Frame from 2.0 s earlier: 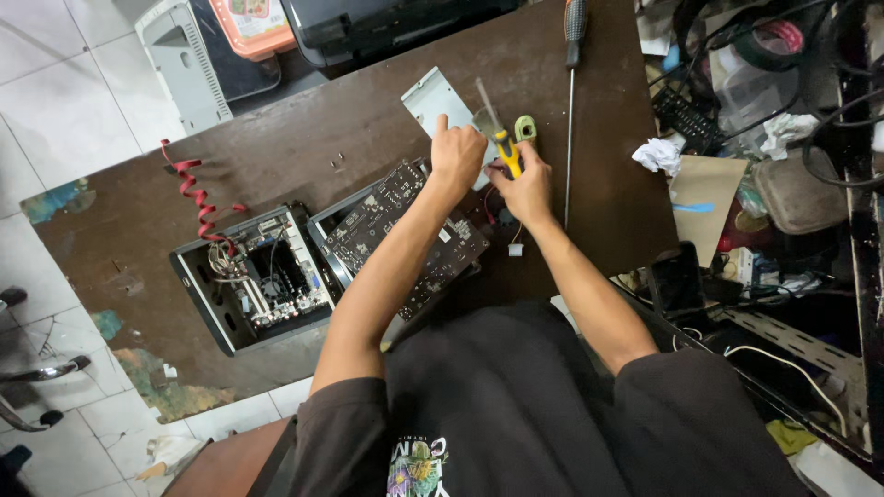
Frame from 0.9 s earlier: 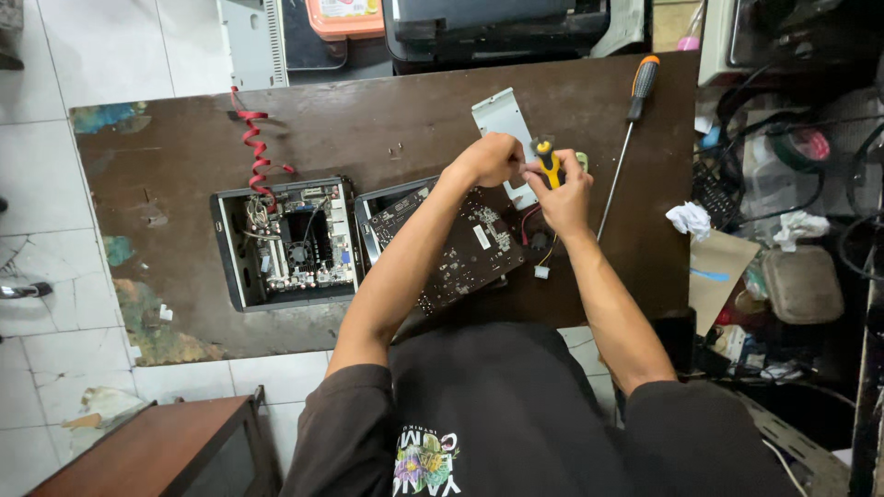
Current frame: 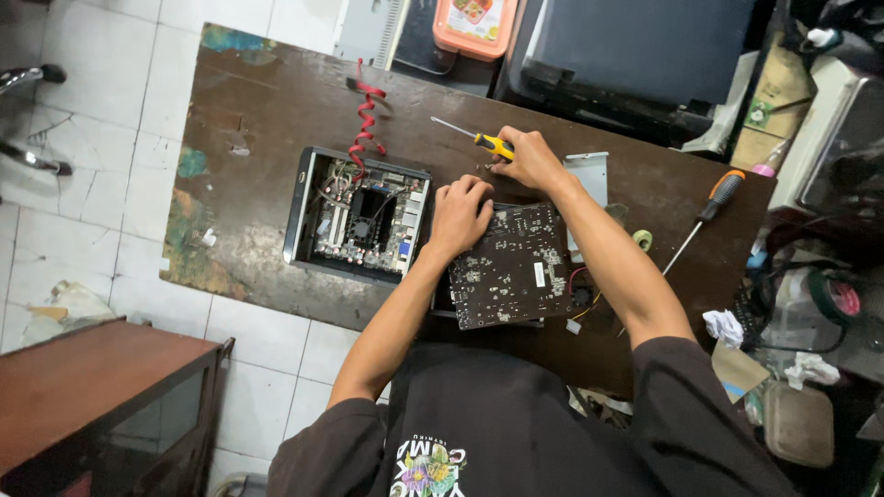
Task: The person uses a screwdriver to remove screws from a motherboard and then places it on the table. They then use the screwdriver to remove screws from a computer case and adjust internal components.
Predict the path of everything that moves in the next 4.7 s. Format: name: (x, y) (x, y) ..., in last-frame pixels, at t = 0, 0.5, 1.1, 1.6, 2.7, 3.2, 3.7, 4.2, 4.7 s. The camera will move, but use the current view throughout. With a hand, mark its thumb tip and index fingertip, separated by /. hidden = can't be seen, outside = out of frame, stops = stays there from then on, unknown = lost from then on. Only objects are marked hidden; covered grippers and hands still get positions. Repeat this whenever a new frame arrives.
yellow and black screwdriver: (488, 142) (601, 225) (610, 299) (553, 316) (565, 295) (530, 308) (528, 313) (512, 317) (503, 314)
left hand: (490, 206)/(491, 193) (557, 264)/(568, 244) (560, 296)/(575, 282) (473, 280)/(481, 261) (454, 266)/(446, 230) (494, 308)/(502, 292) (493, 306)/(499, 296) (489, 306)/(499, 294) (491, 315)/(502, 294)
right hand: (493, 170)/(496, 151) (592, 243)/(608, 226) (604, 314)/(624, 299) (541, 318)/(559, 304) (582, 296)/(594, 281) (518, 302)/(540, 296) (515, 308)/(535, 303) (503, 320)/(522, 304) (499, 327)/(520, 319)

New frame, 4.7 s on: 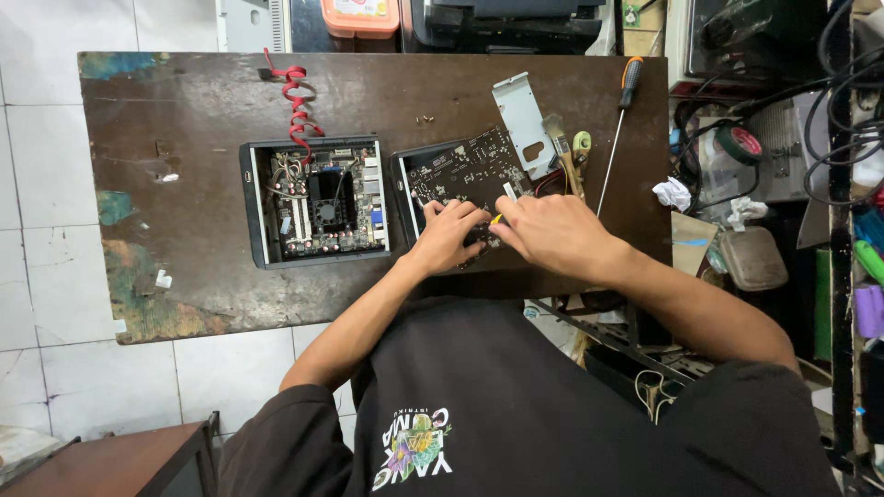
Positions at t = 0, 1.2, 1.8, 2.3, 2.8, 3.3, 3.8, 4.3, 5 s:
left hand: (480, 248)/(483, 224) (529, 222)/(513, 211) (513, 231)/(518, 222) (506, 236)/(502, 239) (512, 230)/(497, 208) (496, 225)/(504, 214) (508, 232)/(507, 223) (503, 234)/(504, 221) (513, 237)/(508, 203)
right hand: (499, 229)/(514, 218) (516, 214)/(528, 201) (520, 235)/(504, 221) (504, 223)/(506, 217) (501, 227)/(519, 196) (508, 227)/(500, 223) (498, 221)/(500, 206) (492, 226)/(504, 203) (503, 223)/(498, 218)

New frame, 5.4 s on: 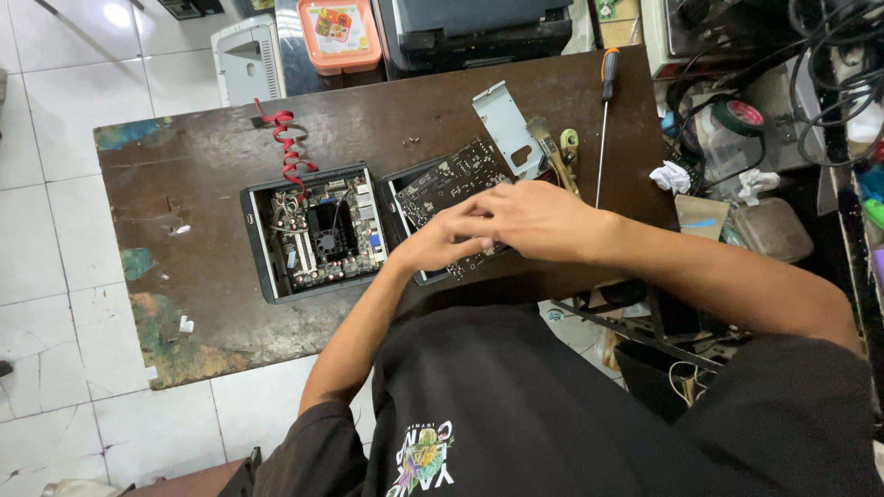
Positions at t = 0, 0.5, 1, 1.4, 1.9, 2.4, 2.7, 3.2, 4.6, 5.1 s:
yellow and black screwdriver: hidden hidden hidden hidden hidden (479, 234) (482, 227) hidden (491, 216) (513, 183)
left hand: (494, 241)/(512, 223) (505, 234)/(494, 219) (492, 249)/(504, 234) (506, 218)/(507, 193) (495, 242)/(496, 225) (505, 239)/(502, 229) (501, 245)/(496, 227) (485, 241)/(485, 236) (470, 238)/(475, 229) (460, 192)/(461, 182)
right hand: (492, 233)/(477, 225) (464, 232)/(474, 206) (500, 248)/(471, 252) (477, 210)/(499, 194) (508, 235)/(495, 229) (487, 238)/(491, 227) (473, 241)/(486, 224) (503, 232)/(491, 247) (488, 226)/(492, 212) (497, 204)/(504, 156)

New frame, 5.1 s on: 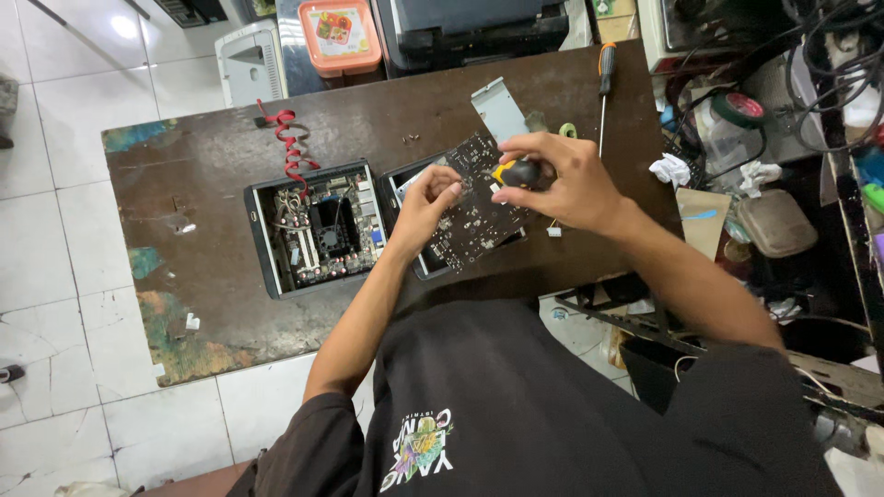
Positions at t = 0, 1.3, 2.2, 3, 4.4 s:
yellow and black screwdriver: (508, 173) (472, 167) (422, 124) (520, 156) (493, 247)
loose motherboard: (466, 204) (466, 204) (466, 204) (472, 196) (401, 197)
left hand: (459, 187)/(459, 177) (437, 168)/(443, 159) (439, 207)/(444, 198) (444, 245)/(437, 245) (316, 207)/(324, 154)
right hand: (493, 194)/(498, 147) (445, 167)/(446, 160) (419, 138)/(417, 129) (500, 165)/(508, 163) (487, 214)/(493, 167)

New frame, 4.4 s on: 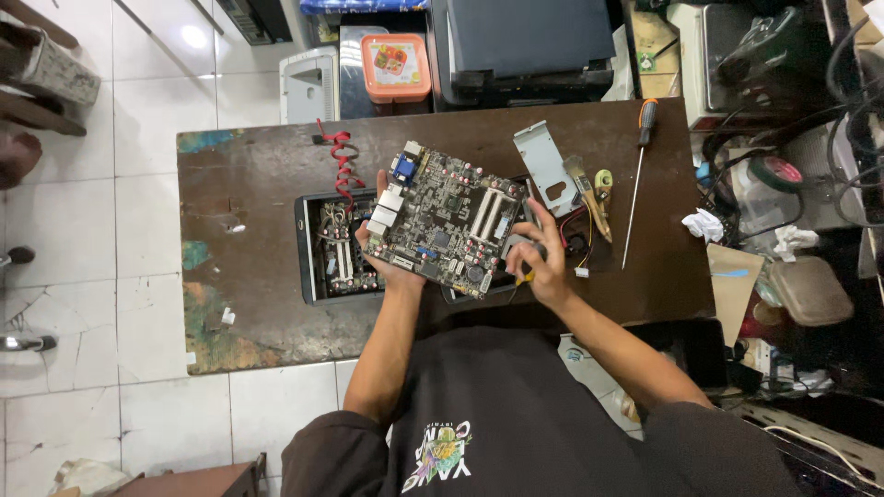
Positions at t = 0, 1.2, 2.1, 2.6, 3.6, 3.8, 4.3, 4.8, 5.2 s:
yellow and black screwdriver: (525, 276) (541, 242) (549, 229) (575, 258) (543, 270) (536, 270) (558, 260) (571, 195) (557, 187)
loose motherboard: (446, 220) (469, 228) (482, 225) (433, 215) (449, 232) (454, 233) (455, 233) (455, 234) (447, 239)
black finned heatsink: hidden hidden hidden hidden (556, 209) (554, 213) (571, 199) (571, 146) (560, 137)
left hand: (364, 220)/(377, 173) (390, 237)/(423, 207) (426, 234)/(427, 214) (374, 242)/(387, 230) (390, 234)/(395, 244) (394, 244)/(398, 248) (401, 247)/(403, 252) (400, 252)/(411, 239) (394, 258)/(403, 242)
right hand: (523, 244)/(533, 201) (540, 209)/(541, 198) (535, 195)/(538, 188) (491, 274)/(491, 227) (570, 181)/(513, 184) (561, 189)/(524, 187) (577, 205)/(554, 201) (574, 155)/(579, 156) (558, 147)/(564, 153)

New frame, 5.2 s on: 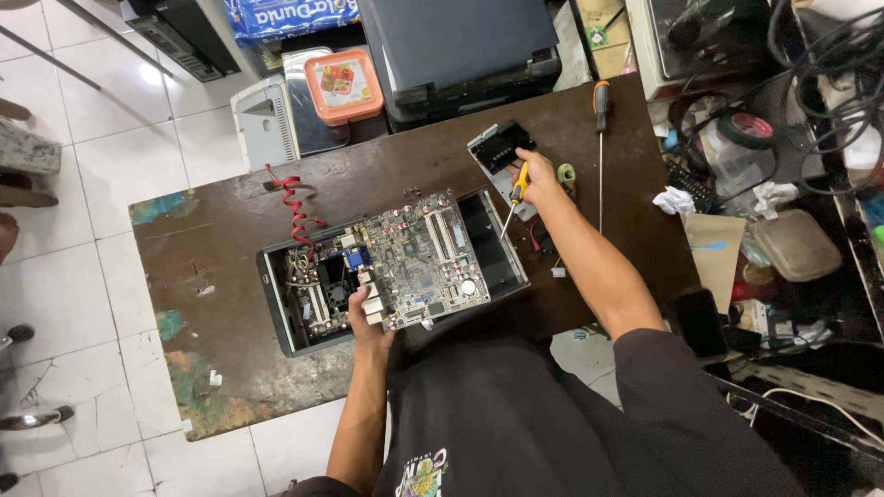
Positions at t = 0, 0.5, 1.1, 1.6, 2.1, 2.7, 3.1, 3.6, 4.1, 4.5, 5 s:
yellow and black screwdriver: (519, 186) (527, 198) (505, 154) (490, 164) (471, 154) (476, 168) (476, 166) (486, 165) (462, 143) (458, 155) (458, 163)
loose motherboard: (416, 261) (428, 254) (419, 124) (414, 149) (413, 167) (417, 176) (416, 175) (410, 135) (407, 152) (411, 171) (412, 179)
left hand: (366, 291)/(374, 271) (377, 278)/(392, 265) (375, 140)/(366, 124) (377, 148)/(370, 148) (384, 174)/(371, 180) (391, 183)/(374, 184) (389, 179)/(372, 180) (379, 144)/(357, 128) (379, 158)/(359, 146) (381, 177)/(364, 171) (384, 184)/(366, 183)
right hand: (513, 147)/(520, 151) (521, 163)/(524, 168) (473, 110)/(476, 104) (456, 136)/(457, 133) (453, 156)/(455, 154) (460, 165)/(462, 169) (459, 162)/(462, 170) (450, 135)/(455, 131) (447, 148)/(452, 143) (449, 162)/(453, 153) (448, 172)/(455, 161)

